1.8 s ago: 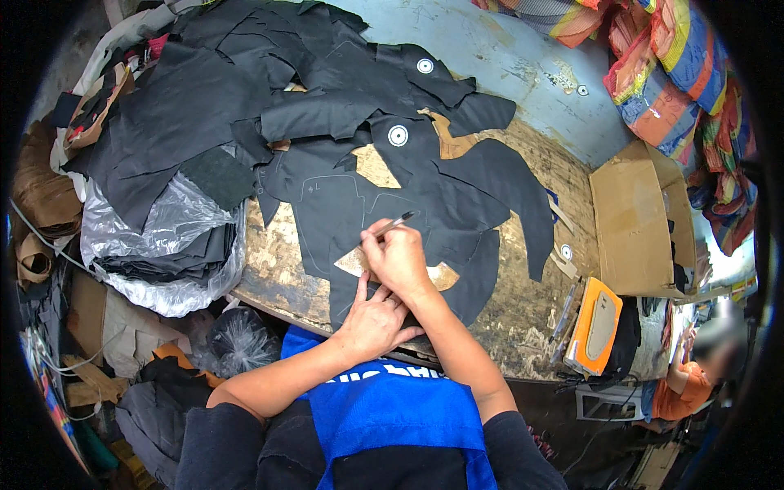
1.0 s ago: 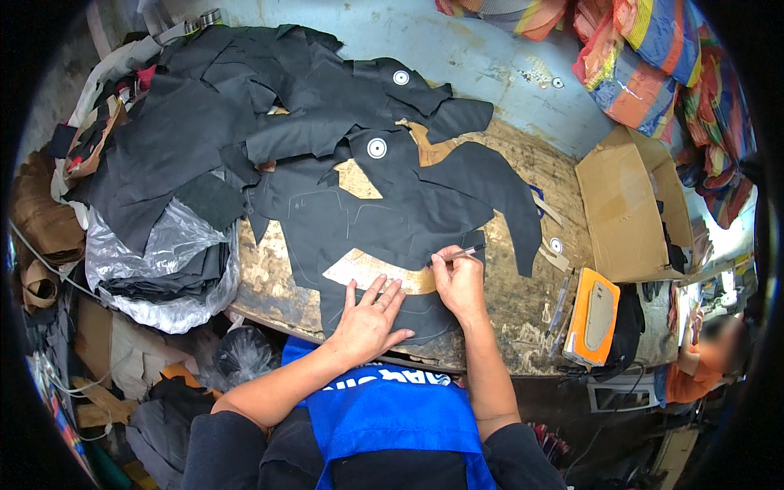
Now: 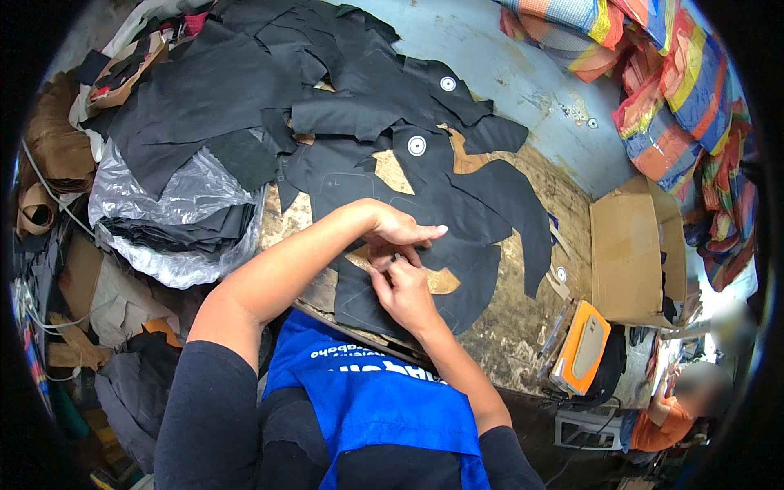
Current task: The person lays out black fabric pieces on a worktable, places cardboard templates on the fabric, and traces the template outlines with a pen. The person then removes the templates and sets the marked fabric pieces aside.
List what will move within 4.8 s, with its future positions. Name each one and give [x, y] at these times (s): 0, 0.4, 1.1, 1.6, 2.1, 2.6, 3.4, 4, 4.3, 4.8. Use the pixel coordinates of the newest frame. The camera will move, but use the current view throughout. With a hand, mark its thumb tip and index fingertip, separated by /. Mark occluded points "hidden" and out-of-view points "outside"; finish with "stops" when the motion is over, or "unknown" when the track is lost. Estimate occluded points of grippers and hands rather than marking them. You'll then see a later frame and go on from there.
ballpoint pen: [397, 261] [418, 277] [466, 299] [455, 296] [455, 324] [473, 324] [453, 326] [467, 315] [400, 252] [399, 260]
curved cardboard template: [402, 269] [398, 267] [352, 220] [353, 212] [314, 179] [359, 214] [397, 267] stops
left hand: [447, 231]/[423, 248] [446, 238]/[420, 256] [349, 243]/[328, 205] [337, 230]/[317, 203] [294, 204]/[284, 190] [332, 224]/[328, 202] [408, 342]/[413, 294] [412, 341]/[415, 295] [410, 341]/[413, 300] [407, 336]/[409, 294]
right hand: [374, 273]/[379, 269] [392, 278]/[395, 274] [437, 286]/[436, 287] [432, 287]/[432, 289] [421, 315]/[425, 322] [450, 312]/[446, 311] [452, 305]/[456, 292] [456, 292]/[456, 281] [378, 251]/[378, 254] [396, 247]/[398, 236]

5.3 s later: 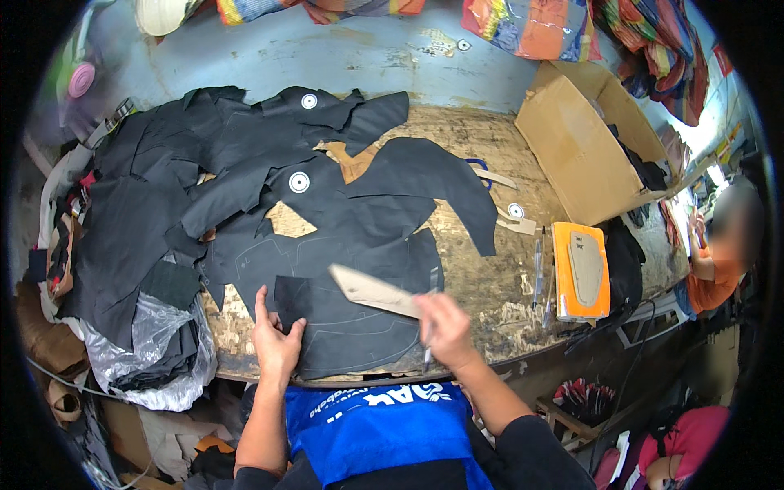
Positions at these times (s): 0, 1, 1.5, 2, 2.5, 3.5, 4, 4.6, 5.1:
ballpoint pen: [430, 328] [563, 286] [490, 299] [463, 291] [446, 287] [521, 165] [412, 251] [436, 259] [419, 216]
curved cardboard template: [380, 294] [574, 232] [454, 265] [437, 248] [417, 244] [509, 124] [381, 222] [401, 232] [400, 187]
black fabric piece with traced outlines: [345, 309] [232, 287] [232, 287] [232, 287] [232, 287] [232, 287] [294, 302] [312, 297] [294, 245]
curved black fabric piece: [431, 173] [486, 254] [352, 290] [349, 284] [337, 287] [411, 134] stops
black fabric piece with round white sticker: [337, 208] [337, 208] [337, 208] [337, 208] [337, 208] [337, 208] [337, 208] [337, 208] [355, 210]
left hand: [301, 326]/[260, 290] [402, 246]/[447, 256] [257, 343]/[274, 302] [283, 280]/[277, 268] [262, 294]/[262, 282] [343, 167]/[322, 141] [326, 300]/[305, 268] [296, 276]/[282, 275] [314, 184]/[277, 179]
right hand: [424, 310]/[421, 297] [509, 279]/[507, 243] [443, 300]/[459, 276] [432, 283]/[445, 263] [409, 285]/[422, 268] [503, 165]/[509, 159] [396, 255]/[405, 237] [417, 260]/[426, 241] [418, 216]/[431, 198]

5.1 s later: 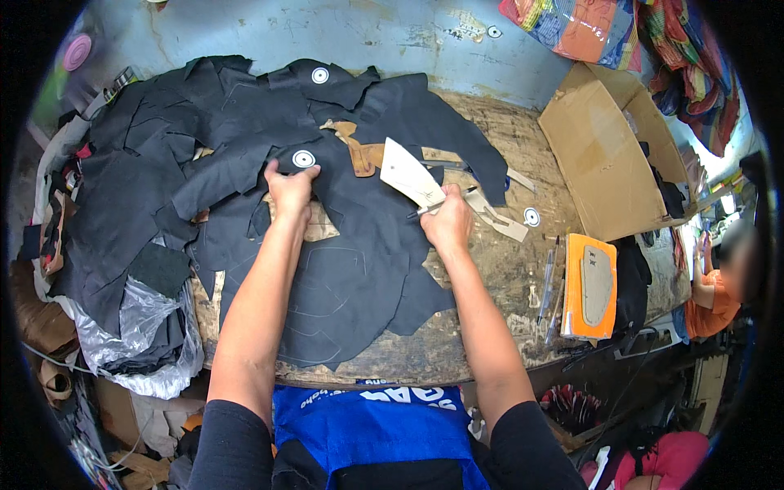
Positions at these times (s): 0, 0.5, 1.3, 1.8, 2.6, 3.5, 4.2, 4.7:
ballpoint pen: [429, 209] [519, 170] [435, 208] [484, 262] [455, 337] [455, 342] [451, 341] [447, 343]
curved cardboard template: [412, 176] [555, 118] [391, 203] [467, 229] [438, 294] [440, 293] [406, 300] [405, 298]
black fabric piece with round white sticker: [361, 198] [356, 120] [344, 241] [348, 314] [355, 309] [343, 314] stops
left hand: [319, 166]/[279, 158] [278, 152]/[247, 97] [315, 262]/[278, 227] [299, 382]/[268, 344] [345, 257]/[341, 244] [339, 259]/[323, 221] [407, 336]/[394, 277] [405, 334]/[393, 275]
right hand: [428, 209]/[444, 192] [487, 143]/[512, 140] [426, 212]/[434, 195] [453, 249]/[471, 243] [435, 326]/[458, 293] [433, 326]/[457, 291] [418, 355]/[432, 320] [417, 352]/[432, 319]

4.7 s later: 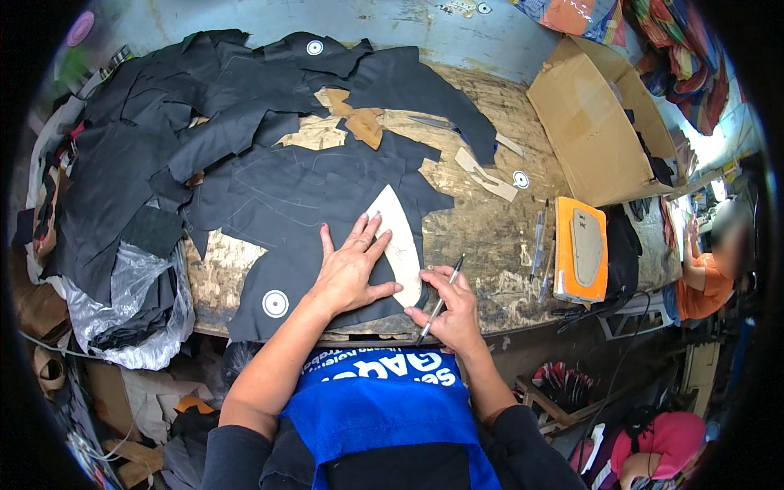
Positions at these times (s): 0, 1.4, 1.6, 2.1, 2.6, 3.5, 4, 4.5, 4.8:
ballpoint pen: [441, 299] [440, 288] [438, 282] [458, 260] [460, 256] [442, 270] [455, 200] [462, 156] [514, 108]
curved cardboard template: [398, 244] [399, 239] [398, 241] [448, 199] [434, 199] stops
black fabric piece with round white sticker: [337, 277] [337, 277] [337, 277] [352, 270] [322, 302] [345, 301] [482, 116] [478, 126] [513, 66]
jagged black fabric piece: [220, 141] [220, 141] [220, 141] [220, 141] [220, 141] [220, 141] [223, 136] [217, 68] [254, 82]
left hand: [398, 292]/[385, 233] [390, 307]/[386, 230] [389, 308]/[375, 222] [311, 264]/[296, 260] [246, 294]/[267, 255] [305, 340]/[303, 294] [198, 148]/[205, 166] [204, 67]/[213, 62] [212, 106]/[239, 87]
right hand: [411, 310]/[425, 274] [411, 298]/[415, 292] [404, 279]/[409, 270] [435, 237]/[454, 222] [401, 257]/[424, 212] [410, 248]/[414, 236] [556, 104]/[569, 108] [455, 145]/[458, 130] [512, 84]/[514, 85]

